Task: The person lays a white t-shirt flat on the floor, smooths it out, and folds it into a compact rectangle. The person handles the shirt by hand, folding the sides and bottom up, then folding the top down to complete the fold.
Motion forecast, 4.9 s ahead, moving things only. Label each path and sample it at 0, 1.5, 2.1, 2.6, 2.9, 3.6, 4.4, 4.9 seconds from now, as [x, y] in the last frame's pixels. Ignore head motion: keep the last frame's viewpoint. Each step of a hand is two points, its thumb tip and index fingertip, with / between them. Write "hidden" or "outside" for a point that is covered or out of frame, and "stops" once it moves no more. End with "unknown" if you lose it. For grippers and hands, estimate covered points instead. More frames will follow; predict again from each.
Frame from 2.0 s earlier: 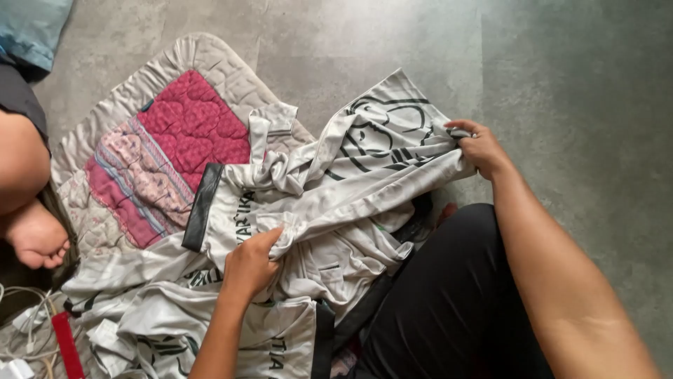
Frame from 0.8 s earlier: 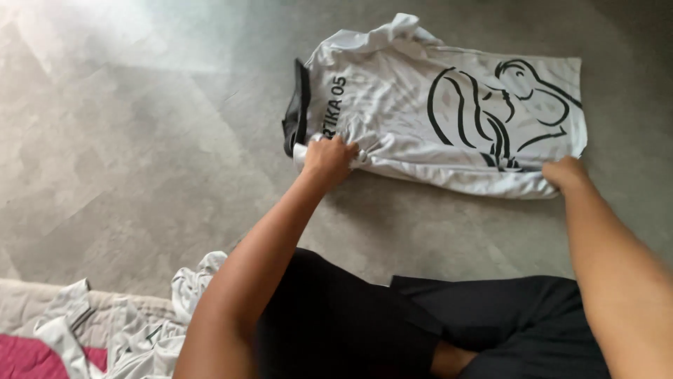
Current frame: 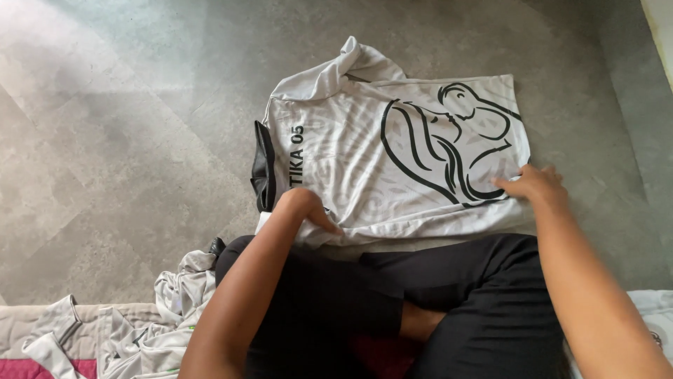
white t-shirt with black collar and mother-and-baby print: [389, 156] [401, 163] [390, 211] [394, 182] [392, 172] [388, 176] [390, 166] [388, 170]
left hand: [343, 236]/[313, 211] [324, 98]/[329, 86] [325, 195]/[317, 194] [303, 101]/[297, 102] [307, 90]/[281, 60] [339, 127]/[321, 110] [326, 84]/[329, 64] [350, 170]/[331, 142]
right hand: [491, 180]/[521, 175] [491, 115]/[495, 115] [486, 203]/[485, 203] [496, 131]/[502, 129] [506, 112]/[509, 99] [473, 133]/[479, 122] [522, 77]/[518, 74] [430, 176]/[443, 144]

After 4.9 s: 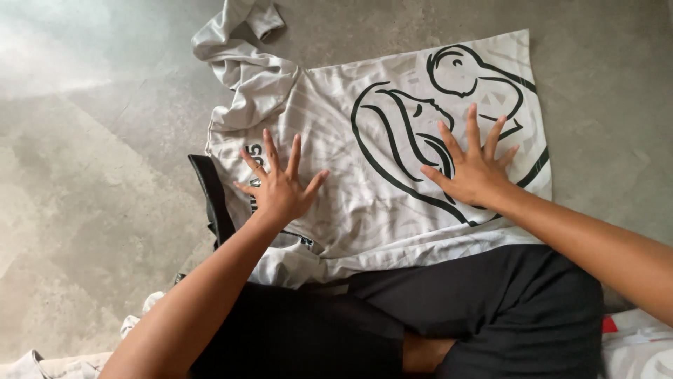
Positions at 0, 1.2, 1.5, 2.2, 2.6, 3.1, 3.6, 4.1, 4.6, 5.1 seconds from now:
white t-shirt with black collar and mother-and-baby print: [373, 163] [356, 88] [351, 102] [358, 97] [358, 111] [356, 111] [356, 117] [358, 139] [361, 120] [361, 114]
left hand: [325, 173]/[297, 137] [308, 94]/[284, 57] [301, 128]/[281, 102] [276, 193]/[270, 183] [272, 237]/[267, 208] [246, 228]/[236, 207] [255, 262]/[248, 226] [280, 286]/[238, 257] [245, 193]/[219, 193] [200, 157]/[202, 150]
right hand: [425, 172]/[440, 125] [411, 91]/[431, 56] [429, 87]/[449, 52] [464, 175]/[475, 154] [483, 174]/[504, 155] [494, 183]/[494, 151] [486, 189]/[493, 179] [501, 233]/[526, 219] [477, 186]/[494, 181] [369, 186]/[374, 182]

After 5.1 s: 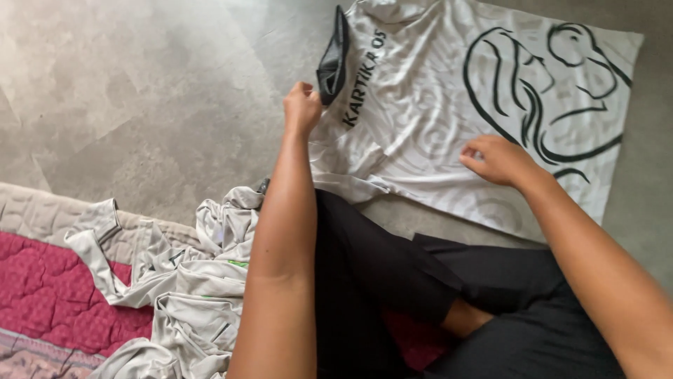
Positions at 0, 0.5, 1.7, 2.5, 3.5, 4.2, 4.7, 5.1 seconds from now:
white t-shirt with black collar and mother-and-baby print: [463, 105] [453, 98] [455, 99] [454, 104] [443, 94] [449, 103] stops
left hand: [312, 93]/[312, 89] [334, 76]/[327, 82] [337, 85]/[333, 89] [321, 93]/[328, 95] [317, 92]/[318, 103] [305, 95]/[303, 93] [346, 128]/[336, 119] [345, 182]/[327, 156]
right hand: [462, 159]/[464, 160] [333, 52]/[327, 51] [346, 48]/[346, 64] [331, 36]/[336, 16] [320, 68]/[325, 43] [320, 81]/[324, 60] [473, 167]/[478, 144] [543, 207]/[559, 214]

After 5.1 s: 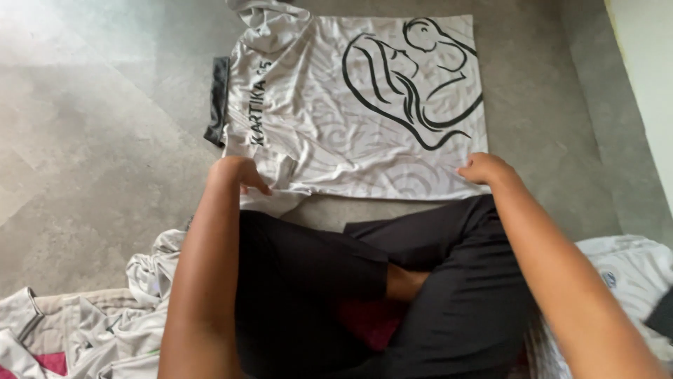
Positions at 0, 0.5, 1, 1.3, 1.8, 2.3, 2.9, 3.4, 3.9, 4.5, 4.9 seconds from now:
left hand: [272, 198]/[252, 180] [286, 193]/[268, 188] [290, 221]/[270, 196] [284, 211]/[274, 194] [274, 207]/[265, 182] [276, 196]/[271, 171] [304, 192]/[270, 195] [271, 134]/[244, 115] [280, 159]/[241, 139] [286, 60]/[273, 43] [281, 41]/[258, 27]
right hand: [453, 170]/[469, 173] [480, 189]/[486, 186] [483, 186]/[492, 181] [471, 181]/[489, 174] [482, 168]/[488, 155] [478, 164]/[484, 169] [480, 165]/[483, 171] [426, 107]/[434, 87] [443, 107]/[451, 98] [435, 56]/[441, 42] [445, 44]/[456, 30]

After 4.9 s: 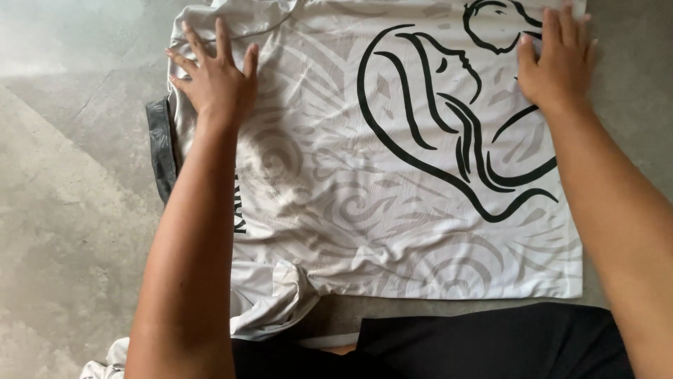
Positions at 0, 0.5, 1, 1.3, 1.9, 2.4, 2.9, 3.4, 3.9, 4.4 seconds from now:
left hand: [255, 44]/[216, 16] [285, 72]/[260, 39] [288, 71]/[260, 39] [287, 71]/[260, 39] [244, 146]/[223, 114] [239, 156]/[214, 122] [301, 212]/[283, 157] [301, 211]/[284, 158] [301, 211]/[283, 155] [302, 205]/[285, 153]
right hand: [527, 38]/[548, 10] [497, 62]/[519, 27] [394, 144]/[398, 103] [517, 127]/[535, 89] [522, 133]/[543, 94] [501, 121]/[531, 83] [299, 210]/[292, 175] [505, 166]/[520, 132] [413, 188]/[412, 151] [471, 151]/[494, 122]

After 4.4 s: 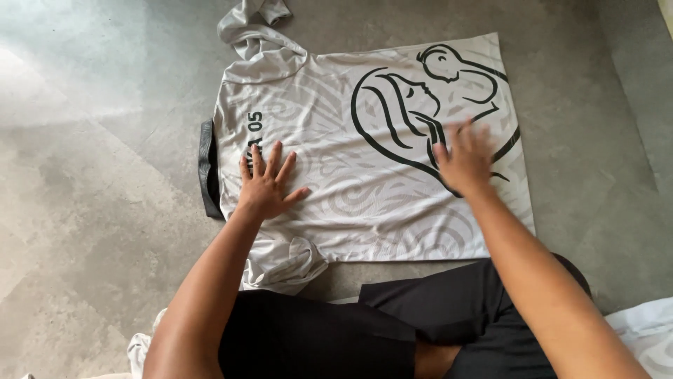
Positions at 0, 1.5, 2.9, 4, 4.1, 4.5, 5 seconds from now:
left hand: [308, 193]/[294, 155] [308, 193]/[292, 155] [313, 259]/[291, 247] [292, 195]/[269, 167] [291, 195]/[268, 166] [302, 214]/[281, 198] [299, 276]/[284, 254]
right hand: [436, 145]/[452, 124] [458, 148]/[466, 128] [450, 146]/[459, 127] [464, 144]/[480, 129] [466, 143]/[480, 129] [433, 171]/[444, 175] [484, 239]/[488, 223]

